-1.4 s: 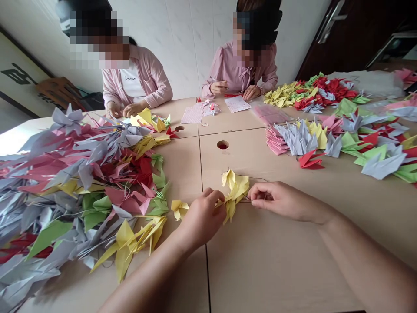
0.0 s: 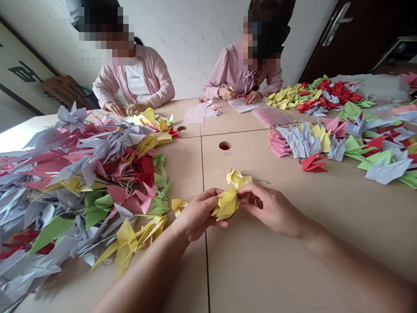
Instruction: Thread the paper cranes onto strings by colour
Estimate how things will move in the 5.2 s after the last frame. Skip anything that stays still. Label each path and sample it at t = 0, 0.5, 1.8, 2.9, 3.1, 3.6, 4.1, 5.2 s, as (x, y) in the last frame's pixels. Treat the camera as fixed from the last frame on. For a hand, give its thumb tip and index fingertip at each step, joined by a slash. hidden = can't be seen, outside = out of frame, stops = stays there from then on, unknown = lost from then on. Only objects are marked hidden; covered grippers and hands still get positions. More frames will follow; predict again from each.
string of yellow paper cranes: (231, 197) (230, 196) (235, 196) (242, 194) (246, 205) (249, 213) (249, 211) (249, 190)
left hand: (225, 199)/(228, 197) (225, 197)/(229, 195) (221, 211)/(231, 211) (228, 202)/(229, 202) (236, 217)/(235, 215) (236, 226)/(236, 219) (236, 221)/(237, 217) (227, 207)/(229, 205)
right hand: (243, 204)/(240, 198) (239, 200)/(236, 198) (248, 189)/(243, 188) (265, 183)/(249, 171) (266, 183)/(250, 171) (252, 174)/(250, 166) (258, 170)/(255, 169) (273, 172)/(266, 169)

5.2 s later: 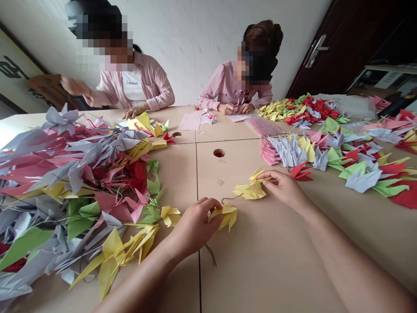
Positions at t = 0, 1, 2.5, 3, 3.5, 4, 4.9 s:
string of yellow paper cranes: (242, 198) (234, 206) (237, 197) (239, 195) (238, 195) (236, 203) (238, 204)
left hand: (221, 215)/(224, 213) (225, 210)/(221, 198) (226, 206)/(222, 210) (232, 217)/(227, 229) (232, 207)/(233, 220) (234, 221)/(232, 219) (236, 216)/(229, 225)
right hand: (265, 180)/(258, 178) (237, 216)/(229, 199) (244, 200)/(240, 204) (242, 200)/(240, 203) (242, 202)/(241, 203) (239, 206)/(238, 206) (236, 209)/(239, 217)

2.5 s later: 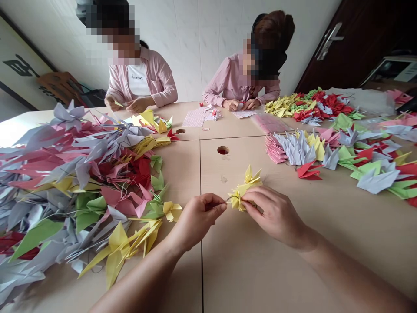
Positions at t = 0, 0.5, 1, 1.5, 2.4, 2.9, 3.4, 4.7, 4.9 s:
string of yellow paper cranes: (241, 195) (243, 193) (242, 193) (240, 201) (241, 202) (242, 204) (243, 204) (241, 205) (242, 199)
left hand: (229, 204)/(225, 208) (235, 216)/(230, 228) (235, 205)/(237, 218) (237, 219)/(235, 217) (239, 215)/(232, 223) (237, 215)/(220, 222) (237, 212)/(221, 222) (239, 220)/(228, 230) (237, 221)/(227, 229)
right hand: (248, 199)/(243, 202) (246, 198)/(244, 202) (246, 201)/(245, 201) (243, 205)/(241, 204) (239, 208)/(243, 215) (239, 210)/(243, 213) (237, 208)/(242, 211) (238, 204)/(249, 219) (244, 194)/(250, 209)

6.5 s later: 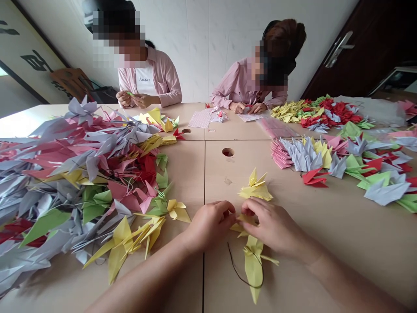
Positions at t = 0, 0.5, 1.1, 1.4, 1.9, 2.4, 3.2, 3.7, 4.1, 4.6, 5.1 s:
string of yellow paper cranes: (251, 226) (252, 215) (248, 213) (245, 214) (245, 215) (245, 213) (245, 213) (245, 213) (245, 210) stops
left hand: (236, 215)/(235, 216) (246, 214)/(236, 206) (233, 213)/(234, 206) (239, 214)/(233, 210) (241, 207)/(233, 217) (245, 219)/(236, 220) (247, 221)/(234, 219) (250, 222)/(239, 217) (239, 202)/(236, 209) (236, 200)/(233, 207) (239, 205)/(234, 207)
right hand: (244, 218)/(246, 217) (249, 200)/(251, 204) (240, 208)/(243, 215) (243, 206)/(241, 211) (242, 207)/(250, 218) (242, 205)/(247, 216) (243, 212)/(242, 218) (240, 208)/(244, 219) (244, 201)/(243, 215) (243, 202)/(240, 211) (239, 209)/(235, 211)

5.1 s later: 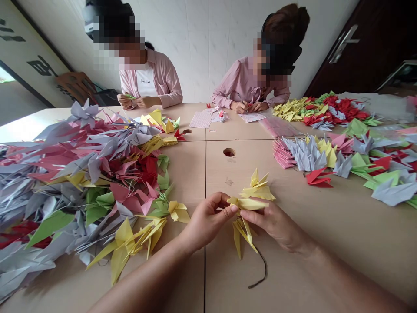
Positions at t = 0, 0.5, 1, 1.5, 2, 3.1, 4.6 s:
left hand: (240, 206)/(235, 208) (237, 205)/(237, 216) (238, 206)/(231, 218) (237, 203)/(234, 215) (241, 208)/(235, 219) (239, 207)/(237, 219) (247, 217)/(244, 225)
right hand: (240, 210)/(236, 213) (240, 211)/(239, 220) (243, 208)/(240, 214) (243, 206)/(240, 213) (239, 214)/(238, 215) (241, 217)/(242, 223) (244, 209)/(236, 210)

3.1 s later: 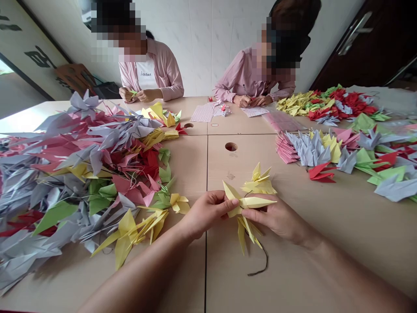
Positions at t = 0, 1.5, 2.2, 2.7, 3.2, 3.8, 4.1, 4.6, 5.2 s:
string of yellow paper cranes: (248, 206) (247, 204) (247, 205) (247, 204) (239, 192) (238, 193) (240, 196) (240, 199) (237, 203)
left hand: (241, 199)/(238, 211) (248, 209)/(245, 217) (249, 210)/(250, 215) (248, 208)/(251, 206) (227, 184)/(223, 197) (221, 191)/(217, 181) (230, 199)/(236, 183) (236, 197)/(225, 200) (230, 199)/(229, 203)
right hand: (242, 210)/(243, 215) (245, 202)/(237, 202) (248, 202)/(238, 199) (243, 200)/(245, 208) (262, 182)/(254, 179) (258, 194)/(254, 187) (257, 194)/(253, 183) (252, 190)/(255, 185) (240, 202)/(235, 190)

